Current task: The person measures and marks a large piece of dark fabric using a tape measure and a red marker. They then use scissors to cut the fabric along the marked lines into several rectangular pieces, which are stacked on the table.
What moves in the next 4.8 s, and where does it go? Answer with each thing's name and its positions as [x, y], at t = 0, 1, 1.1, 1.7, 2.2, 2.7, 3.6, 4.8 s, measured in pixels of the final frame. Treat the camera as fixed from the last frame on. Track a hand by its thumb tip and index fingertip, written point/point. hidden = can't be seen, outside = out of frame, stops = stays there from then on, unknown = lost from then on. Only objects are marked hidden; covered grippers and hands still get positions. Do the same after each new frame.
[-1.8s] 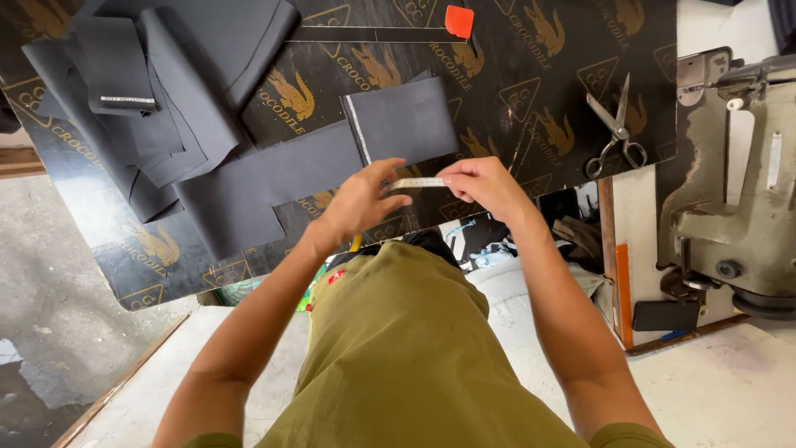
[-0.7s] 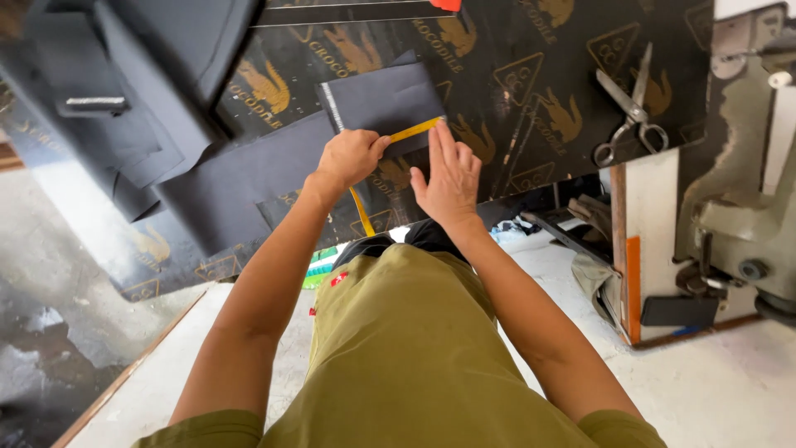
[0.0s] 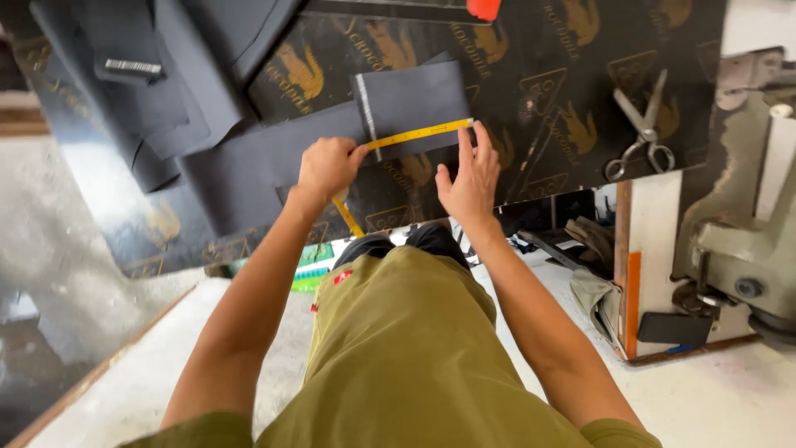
yellow and white tape measure: [392, 139] [656, 250] [637, 265] [610, 266] stops
metal tailor's scissors: [645, 132] [645, 132] [645, 132] [649, 133] [594, 164] [436, 224] [391, 192] [382, 160]
left hand: [367, 151]/[353, 164] [480, 230]/[481, 218] [463, 215]/[467, 206] [411, 177]/[409, 168] [370, 113]/[352, 116] [364, 119]/[355, 126] [412, 142]/[414, 124] [415, 141]/[422, 132]
right hand: [441, 167]/[461, 129] [698, 257]/[717, 245] [697, 269]/[710, 262] [628, 166]/[661, 154] [567, 179]/[567, 187] [421, 257]/[427, 260] [378, 219]/[395, 233] [372, 183]/[385, 196]

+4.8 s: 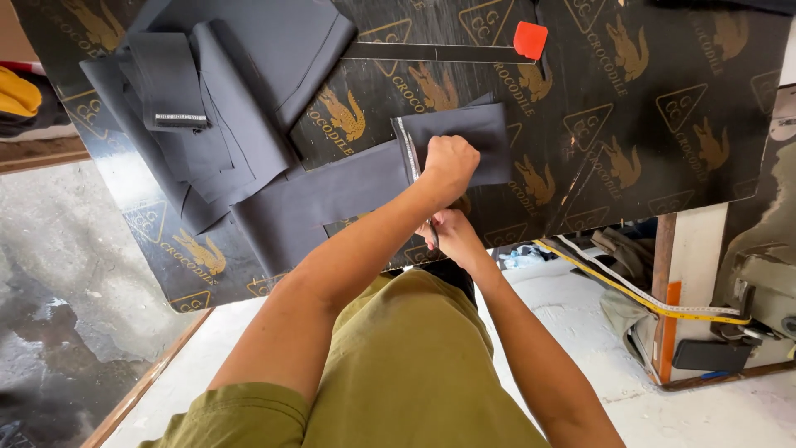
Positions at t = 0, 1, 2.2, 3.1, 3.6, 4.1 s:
metal tailor's scissors: [425, 209] [409, 166] [412, 168] [525, 273] [526, 262] [521, 245]
small rectangular dark fabric piece: hidden hidden [479, 153] [482, 161] [498, 187] [497, 195]
left hand: [452, 176]/[458, 167] [446, 172]/[452, 169] [463, 179]/[463, 181] [512, 174]/[507, 135] [518, 198]/[510, 161] [516, 209]/[508, 170]
right hand: [413, 228]/[426, 241] [420, 209]/[424, 227] [420, 227]/[428, 240] [531, 301]/[521, 321] [552, 287]/[526, 294] [539, 265]/[534, 282]

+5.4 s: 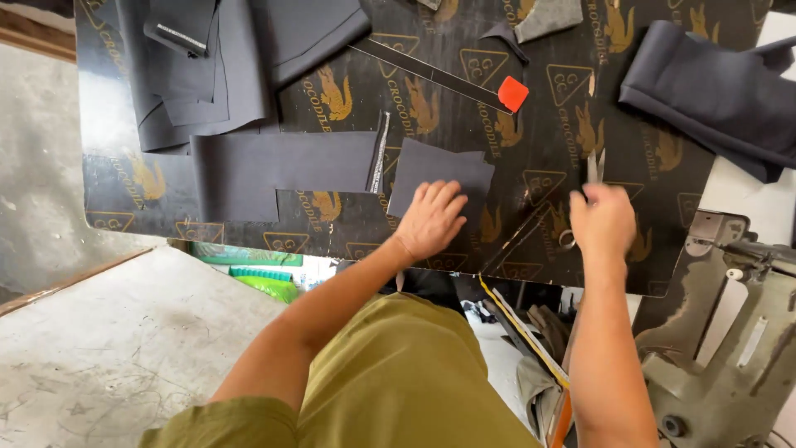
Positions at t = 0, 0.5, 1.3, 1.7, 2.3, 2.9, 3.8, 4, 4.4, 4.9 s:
metal tailor's scissors: [592, 180] [595, 202] [595, 202] [595, 202] [595, 202] [595, 202] [595, 202] [595, 202] [595, 202] [589, 222]
red tailor's chalk: [512, 93] [516, 94] [513, 206] [502, 211] [501, 203] [460, 197] [449, 192] [577, 182] [636, 210] [636, 210]
left hand: [464, 221]/[466, 198] [476, 213]/[459, 207] [478, 208]/[463, 208] [466, 202]/[462, 207] [463, 198]/[459, 198] [431, 194]/[428, 189] [428, 197]/[425, 197] [460, 210]/[461, 205] [453, 212]/[434, 185] [426, 221]/[403, 197]
right hand: [573, 195]/[586, 193] [515, 102]/[529, 102] [516, 212]/[519, 207] [507, 213]/[503, 209] [505, 207]/[502, 201] [472, 204]/[474, 204] [459, 196]/[461, 197] [576, 185]/[581, 178] [612, 226]/[624, 216] [575, 249]/[578, 240]

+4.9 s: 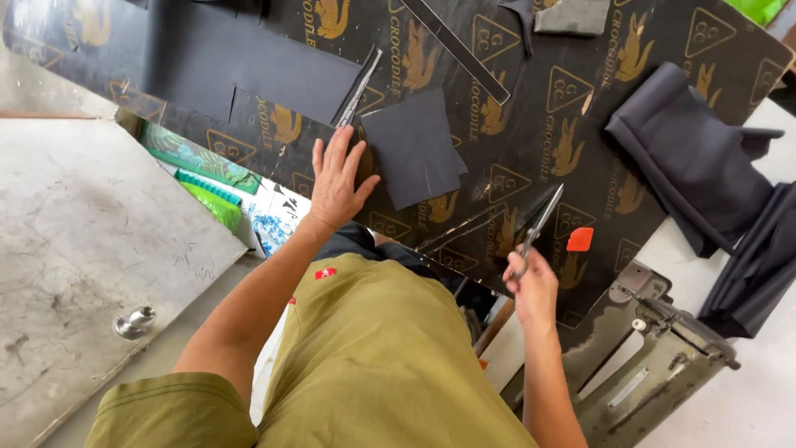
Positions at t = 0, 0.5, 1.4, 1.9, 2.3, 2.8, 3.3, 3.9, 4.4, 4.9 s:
metal tailor's scissors: [532, 234] [445, 234] [450, 213] [444, 196] [436, 173] [429, 155] [444, 136] [422, 304] [441, 192] [464, 177]
long notched dark fabric strip: [246, 62] [246, 62] [246, 62] [246, 62] [246, 62] [246, 62] [246, 62] [246, 62] [246, 62] [278, 71]
small rectangular dark fabric piece: [413, 147] [413, 147] [413, 147] [413, 147] [413, 147] [413, 147] [399, 150] [347, 61] outside hidden
left hand: [379, 177]/[363, 142] [394, 184]/[386, 140] [393, 185]/[384, 137] [392, 186]/[385, 138] [392, 186]/[384, 138] [390, 186]/[383, 140] [390, 162]/[373, 119] [325, 59]/[334, 39] outside [213, 61]/[207, 51]
right hand: [510, 254]/[516, 248] [438, 267]/[441, 258] [434, 243]/[447, 246] [426, 224]/[441, 230] [412, 201]/[430, 208] [406, 184]/[430, 195] [419, 158]/[431, 176] [395, 289]/[407, 293] [403, 193]/[407, 217] [346, 112]/[385, 110]

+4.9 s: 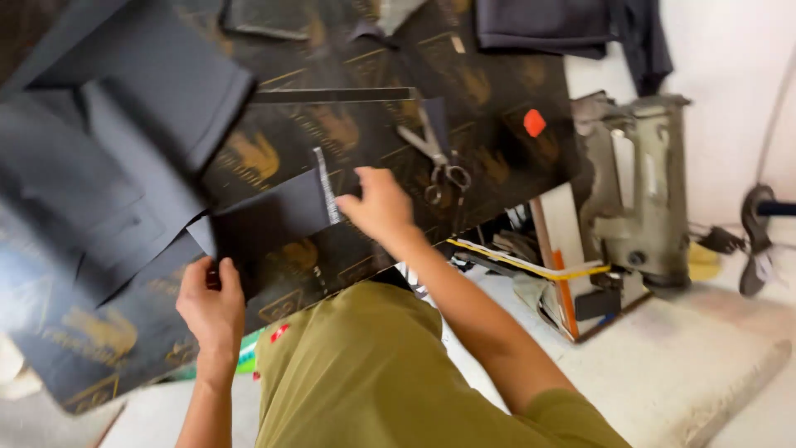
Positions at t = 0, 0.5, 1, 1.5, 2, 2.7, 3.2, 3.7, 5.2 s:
long notched dark fabric strip: [264, 224] [280, 203] [265, 157] [203, 210] [148, 258] [148, 258] hidden hidden hidden
long purplish dark fabric piece: [541, 25] [541, 25] [541, 25] [541, 25] [501, 12] [368, 103] [343, 156] stops
wide dark grey fabric remnant: hidden hidden hidden hidden [624, 6] [590, 56] [526, 55] [536, 36] [49, 196]
left hand: [225, 264]/[214, 262] [280, 221]/[231, 210] [244, 164]/[234, 161] [163, 218]/[141, 209] [510, 67]/[474, 15] [368, 117]/[345, 77] [430, 149]/[397, 113] [306, 155]/[301, 114] [45, 236]/outside
right hand: [343, 200]/[358, 173] [422, 234]/[421, 234] [509, 156]/[507, 144] [534, 56]/[538, 29] outside [541, 76]/[532, 41] [537, 26]/[522, 13] [688, 20]/[689, 49] [157, 165]/[195, 155]

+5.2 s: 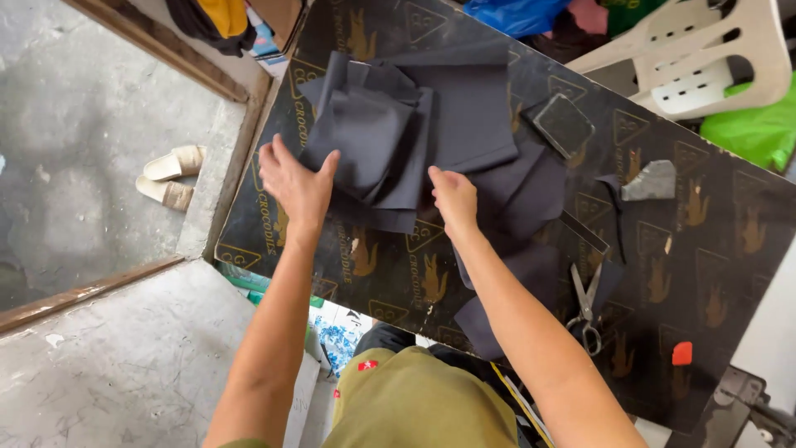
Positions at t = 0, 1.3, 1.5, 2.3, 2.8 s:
pile of dark grey fabric panels: [398, 131] [434, 129] [433, 130] [424, 137] [424, 137]
long purplish dark fabric piece: [516, 243] [516, 243] [516, 243] [510, 302] [575, 222]
wide dark grey fabric remnant: [363, 137] [429, 136] [428, 119] [417, 137] [417, 137]
left hand: [334, 153]/[276, 135] [398, 125]/[380, 111] [409, 113]/[386, 65] [545, 287]/[544, 279] [579, 254]/[611, 248]
right hand: [429, 168]/[444, 176] [427, 196]/[430, 189] [434, 203]/[444, 192] [587, 324]/[583, 294] [788, 345]/outside

